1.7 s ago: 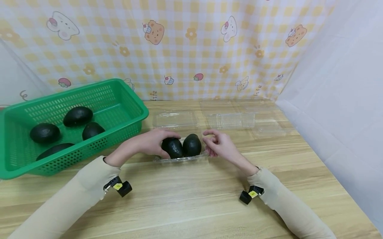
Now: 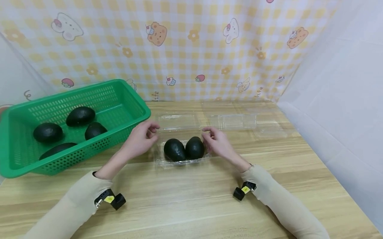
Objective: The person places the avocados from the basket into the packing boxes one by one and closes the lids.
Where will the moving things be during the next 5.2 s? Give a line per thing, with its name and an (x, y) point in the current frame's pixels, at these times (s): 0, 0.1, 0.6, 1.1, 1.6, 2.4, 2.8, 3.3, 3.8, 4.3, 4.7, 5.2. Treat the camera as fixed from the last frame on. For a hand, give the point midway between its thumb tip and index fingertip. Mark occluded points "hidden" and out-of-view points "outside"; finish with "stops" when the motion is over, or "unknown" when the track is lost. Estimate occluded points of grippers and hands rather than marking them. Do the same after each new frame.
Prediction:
left hand: (155, 132) (154, 132) (154, 131) (154, 130) (155, 130) (155, 131) (154, 131) (153, 133) (153, 134) (152, 137) stops
right hand: (200, 132) (200, 131) (199, 130) (198, 128) (200, 128) (202, 128) (203, 128) (206, 132) (207, 135) (206, 136) stops

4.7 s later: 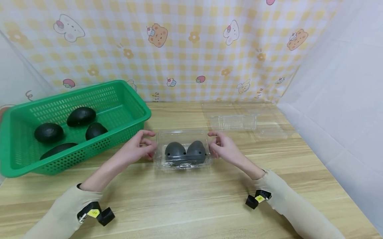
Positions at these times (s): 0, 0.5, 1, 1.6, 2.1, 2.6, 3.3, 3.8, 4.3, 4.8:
dark avocado: (175, 153) (175, 151) (173, 143) (173, 144) (173, 144) (173, 144) (173, 144) (173, 143) (174, 139) (174, 133)
dark avocado: (196, 152) (196, 149) (194, 143) (193, 143) (194, 143) (194, 143) (193, 142) (193, 143) (193, 139) (193, 132)
clear plastic clamshell box: (183, 149) (183, 147) (182, 141) (181, 141) (182, 140) (182, 141) (181, 140) (181, 140) (182, 137) (181, 130)
left hand: (152, 140) (154, 139) (152, 134) (152, 141) (153, 150) (154, 157) (154, 158) (154, 158) (156, 153) (158, 144)
right hand: (207, 140) (205, 139) (203, 132) (204, 140) (206, 150) (204, 155) (204, 155) (204, 155) (203, 151) (201, 142)

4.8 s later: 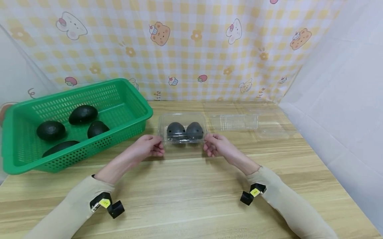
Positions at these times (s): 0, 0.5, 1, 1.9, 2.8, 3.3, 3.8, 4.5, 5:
dark avocado: (176, 132) (175, 123) (175, 117) (175, 109) stops
dark avocado: (194, 131) (192, 123) (192, 117) (191, 110) stops
clear plastic clamshell box: (183, 129) (182, 120) (182, 114) (181, 107) stops
left hand: (160, 143) (161, 132) (161, 123) (161, 113) (168, 119) (175, 126) (184, 126) (195, 122) (203, 120)
right hand: (202, 141) (198, 131) (196, 124) (195, 116) (193, 119) (200, 114) (223, 102) (252, 101) (257, 110)

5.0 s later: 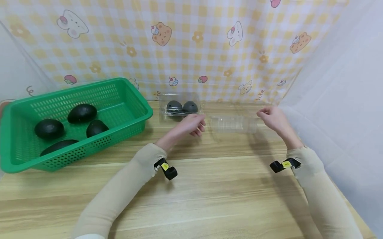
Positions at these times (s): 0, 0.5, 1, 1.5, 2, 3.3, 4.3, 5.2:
clear plastic clamshell box: (233, 121) (232, 122) (229, 125) (226, 128) (226, 136) (217, 149) (202, 153) (185, 149)
left hand: (203, 120) (209, 123) (206, 133) (203, 141) (200, 149) (193, 145) (176, 152) (160, 149)
right hand: (257, 112) (255, 124) (252, 135) (249, 141) (248, 140) (240, 149) (225, 150) (209, 145)

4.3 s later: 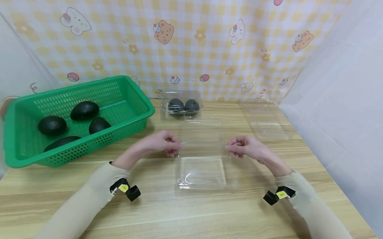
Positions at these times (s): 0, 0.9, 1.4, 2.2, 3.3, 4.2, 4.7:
clear plastic clamshell box: (203, 151) (186, 147) (185, 144) stops
left hand: (177, 150) (162, 146) (160, 143) (159, 141) (150, 123) (119, 103) (106, 101)
right hand: (227, 149) (211, 143) (208, 141) stops

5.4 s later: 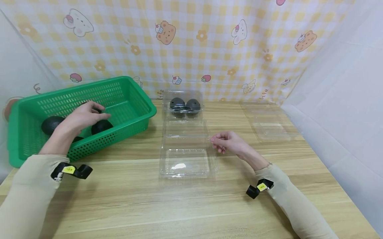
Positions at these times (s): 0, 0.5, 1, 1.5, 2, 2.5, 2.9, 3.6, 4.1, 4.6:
dark avocado: (102, 127) (105, 124) (109, 123) (109, 123) (109, 119) (109, 115) (110, 111) (114, 107) (118, 106) (125, 108)
left hand: (102, 111) (105, 119) (105, 120) (106, 119) (107, 114) (106, 105) (109, 101) (112, 97) (116, 96) (123, 97)

